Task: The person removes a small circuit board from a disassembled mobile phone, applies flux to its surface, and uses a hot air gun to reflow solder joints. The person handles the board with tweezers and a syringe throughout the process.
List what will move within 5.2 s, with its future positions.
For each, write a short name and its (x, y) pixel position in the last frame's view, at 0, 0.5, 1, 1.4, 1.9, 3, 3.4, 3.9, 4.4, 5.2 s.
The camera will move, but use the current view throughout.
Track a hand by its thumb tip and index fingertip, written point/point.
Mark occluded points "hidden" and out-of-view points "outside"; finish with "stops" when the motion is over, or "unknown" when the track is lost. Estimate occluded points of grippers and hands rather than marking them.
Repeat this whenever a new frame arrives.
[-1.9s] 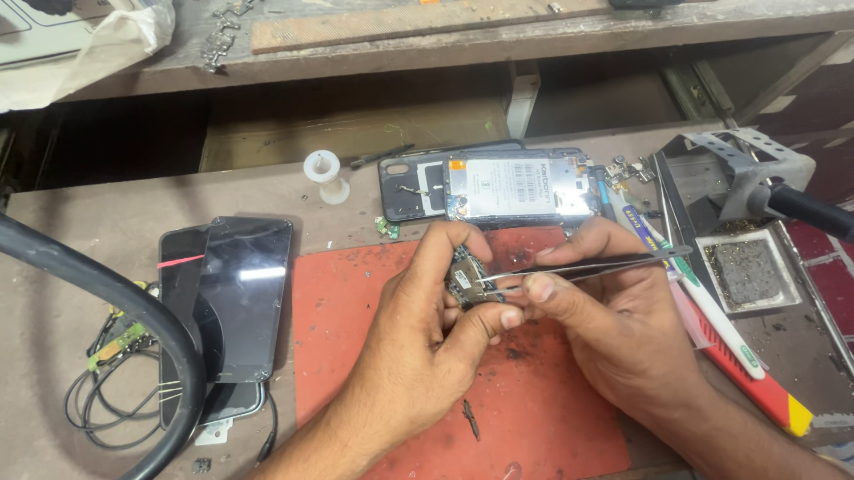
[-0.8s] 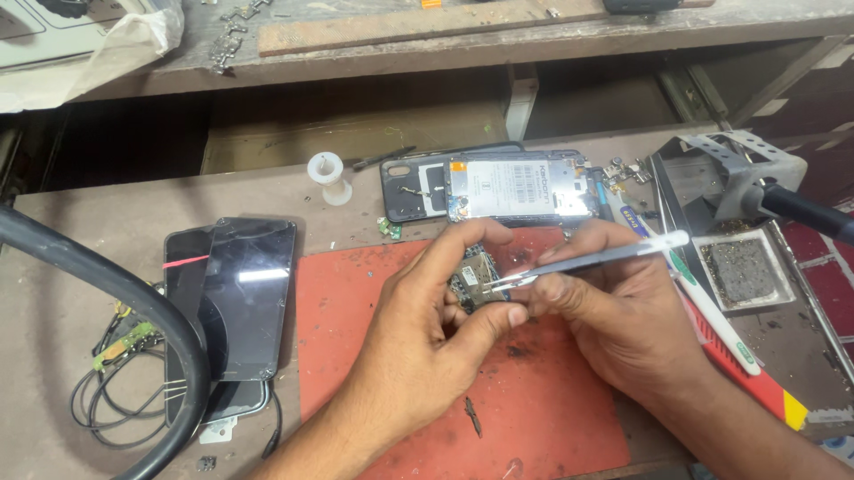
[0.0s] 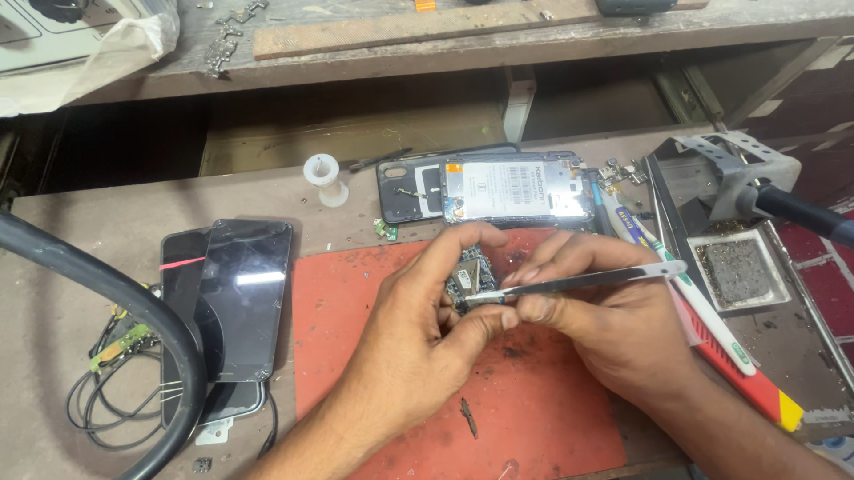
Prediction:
small blue circuit board: (471, 279) (463, 272) (458, 270) (463, 269) (464, 277) (459, 245) (468, 254) (462, 257) (477, 258) (505, 252)
metal tweezers: (576, 283) (589, 292) (563, 358) (640, 252) (612, 232) (613, 251) (582, 285) (666, 193) (631, 183) (614, 226)
small metal shield cover: (467, 276) (462, 270) (446, 283) (496, 242) (498, 258) (510, 285) (510, 285) hidden hidden (596, 186)
left hand: (502, 315)/(498, 239) (499, 301)/(470, 234) (485, 294)/(467, 227) (497, 301)/(478, 228) (509, 293)/(498, 247) (489, 287)/(495, 284) (492, 293)/(486, 300) (469, 279)/(474, 223) (483, 304)/(487, 218) (488, 297)/(485, 229)
right hand: (525, 308)/(539, 292) (544, 306)/(538, 291) (514, 344)/(504, 320) (610, 263)/(596, 250) (613, 235)/(574, 228) (582, 290)/(540, 251) (525, 302)/(523, 286) (643, 183)/(654, 180) (603, 184)/(602, 155) (556, 264)/(557, 254)

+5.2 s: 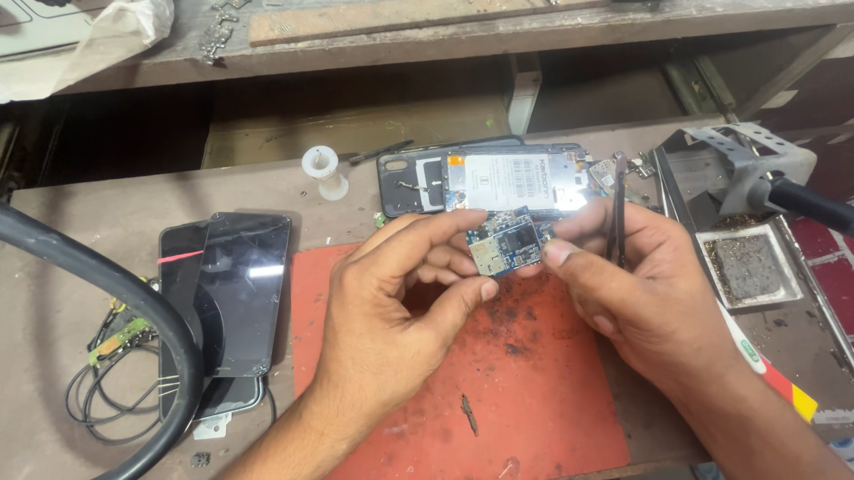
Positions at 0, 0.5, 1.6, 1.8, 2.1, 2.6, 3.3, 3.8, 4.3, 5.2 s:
small blue circuit board: (506, 243) (523, 252) (511, 257) (512, 259) (513, 262) (514, 252) (515, 261) stops
metal tweezers: (618, 216) (648, 210) (575, 267) (577, 269) (580, 269) (583, 264) (595, 250) stops
left hand: (488, 288)/(486, 218) (504, 295)/(491, 234) (461, 259)/(477, 224) (463, 258)/(479, 222) (467, 260)/(481, 222) (477, 268)/(479, 209) (477, 271)/(493, 211) (470, 278)/(477, 213) (471, 266)/(485, 209) (469, 263)/(482, 209)
right hand: (558, 255)/(559, 245) (588, 247)/(581, 240) (535, 311)/(537, 313) (535, 314)/(535, 316) (531, 316)/(531, 312) (538, 306)/(538, 304) (554, 282)/(546, 292) (548, 282)/(540, 306) (545, 283)/(536, 309) (547, 280)/(534, 295)

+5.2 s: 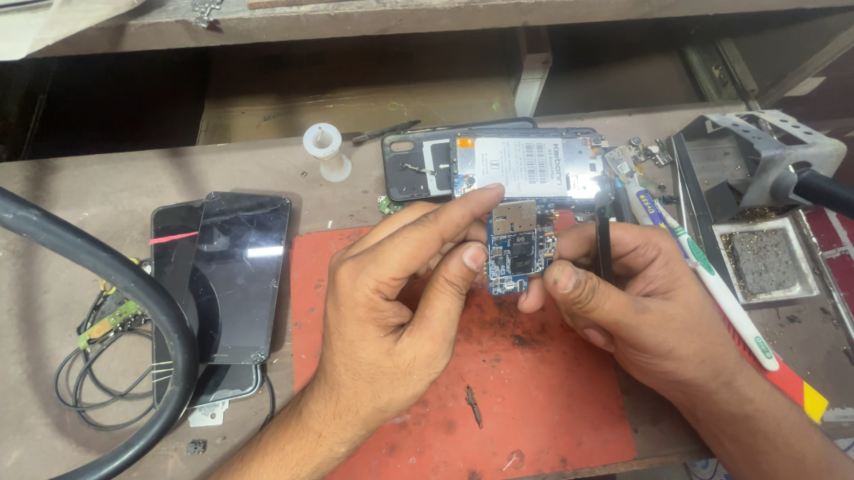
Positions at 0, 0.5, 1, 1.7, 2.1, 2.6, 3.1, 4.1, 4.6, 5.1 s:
small blue circuit board: (519, 247) (519, 246) (518, 246) (495, 236) (493, 252) stops
metal tweezers: (603, 243) (604, 242) (605, 243) (617, 230) (581, 240) (566, 250) (617, 213) outside outside (689, 189)
flux syringe: (657, 217) (657, 217) (657, 217) (657, 217) (657, 217) (657, 217) (693, 246) (755, 296) (852, 181) (457, 128)
left hand: (479, 250)/(495, 193) (474, 250)/(495, 190) (473, 249)/(490, 194) (467, 243)/(472, 163) (470, 254)/(483, 223) (465, 263)/(476, 228) (465, 273)/(481, 234) (699, 272)/(748, 265) (734, 192)/(779, 164) (467, 167)/outside
right hand: (558, 270)/(542, 285) (557, 270)/(538, 282) (556, 269)/(541, 282) (564, 247)/(542, 221) (529, 258)/(526, 229) (523, 258)/(527, 237) (563, 225)/(559, 211) outside outside (692, 190)/(616, 180)

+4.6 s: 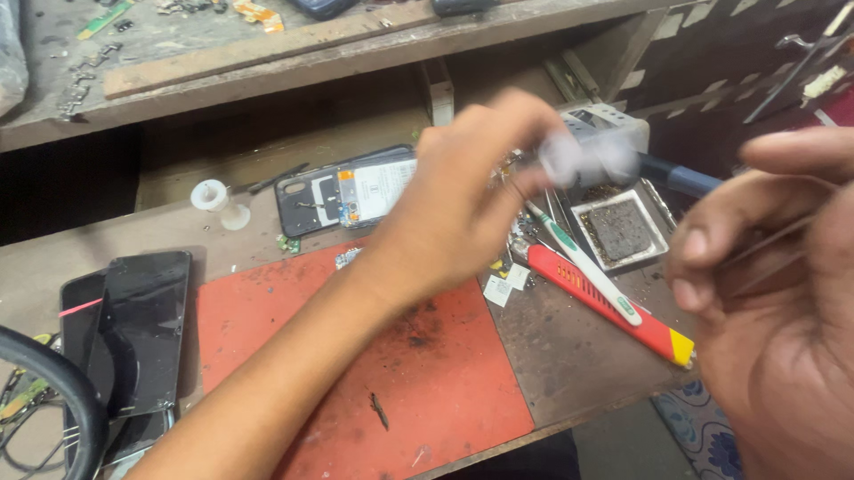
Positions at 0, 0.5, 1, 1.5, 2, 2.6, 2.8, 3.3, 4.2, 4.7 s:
metal tweezers: (767, 253) (483, 183) (456, 220) (447, 225) (446, 235) (453, 244) stops
flux syringe: (574, 157) (250, 166) (246, 202) (261, 220) (267, 227) (260, 221) (263, 226) (266, 229) (258, 227) (255, 224)
left hand: (531, 179)/(547, 151) (282, 197)/(133, 70) (281, 228)/(159, 127) (297, 236)/(194, 142) (298, 253)/(211, 169) (286, 245)/(194, 169) (299, 239)/(201, 157) (302, 243)/(210, 167) (296, 234)/(197, 155) (294, 230)/(194, 153)
right hand: outside/(750, 198) (475, 184)/(437, 185) (422, 240)/(416, 224) (423, 250)/(417, 233) (417, 262)/(411, 240) (417, 260)/(416, 250) stops

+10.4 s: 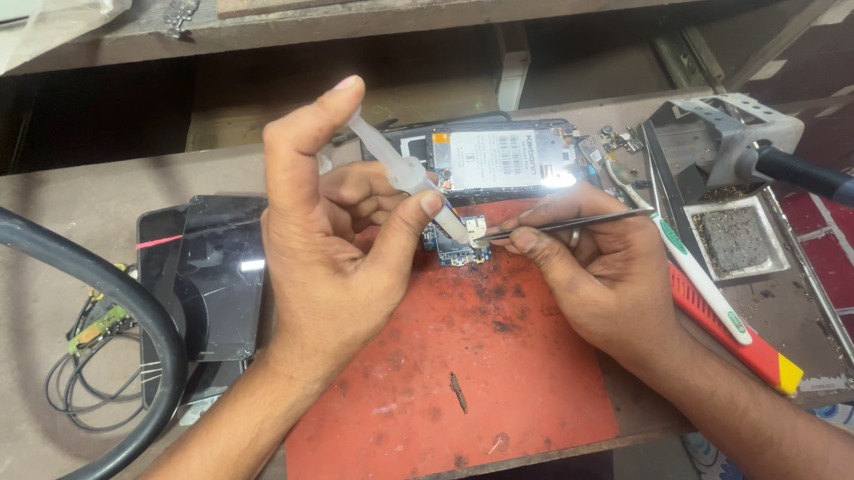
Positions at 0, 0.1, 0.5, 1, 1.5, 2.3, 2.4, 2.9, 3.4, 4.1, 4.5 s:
flux syringe: (407, 173) (410, 175) (411, 175) (414, 180) (414, 175) (444, 181) (443, 182) (445, 184) (443, 185) (455, 187) (453, 186)
left hand: (420, 200)/(344, 101) (428, 194)/(354, 91) (421, 201)/(354, 106) (432, 198)/(363, 108) (428, 200)/(358, 102) (464, 195)/(405, 91) (462, 202)/(403, 99) (458, 208)/(406, 109) (457, 209)/(404, 109) (473, 202)/(424, 100) (469, 203)/(420, 102)

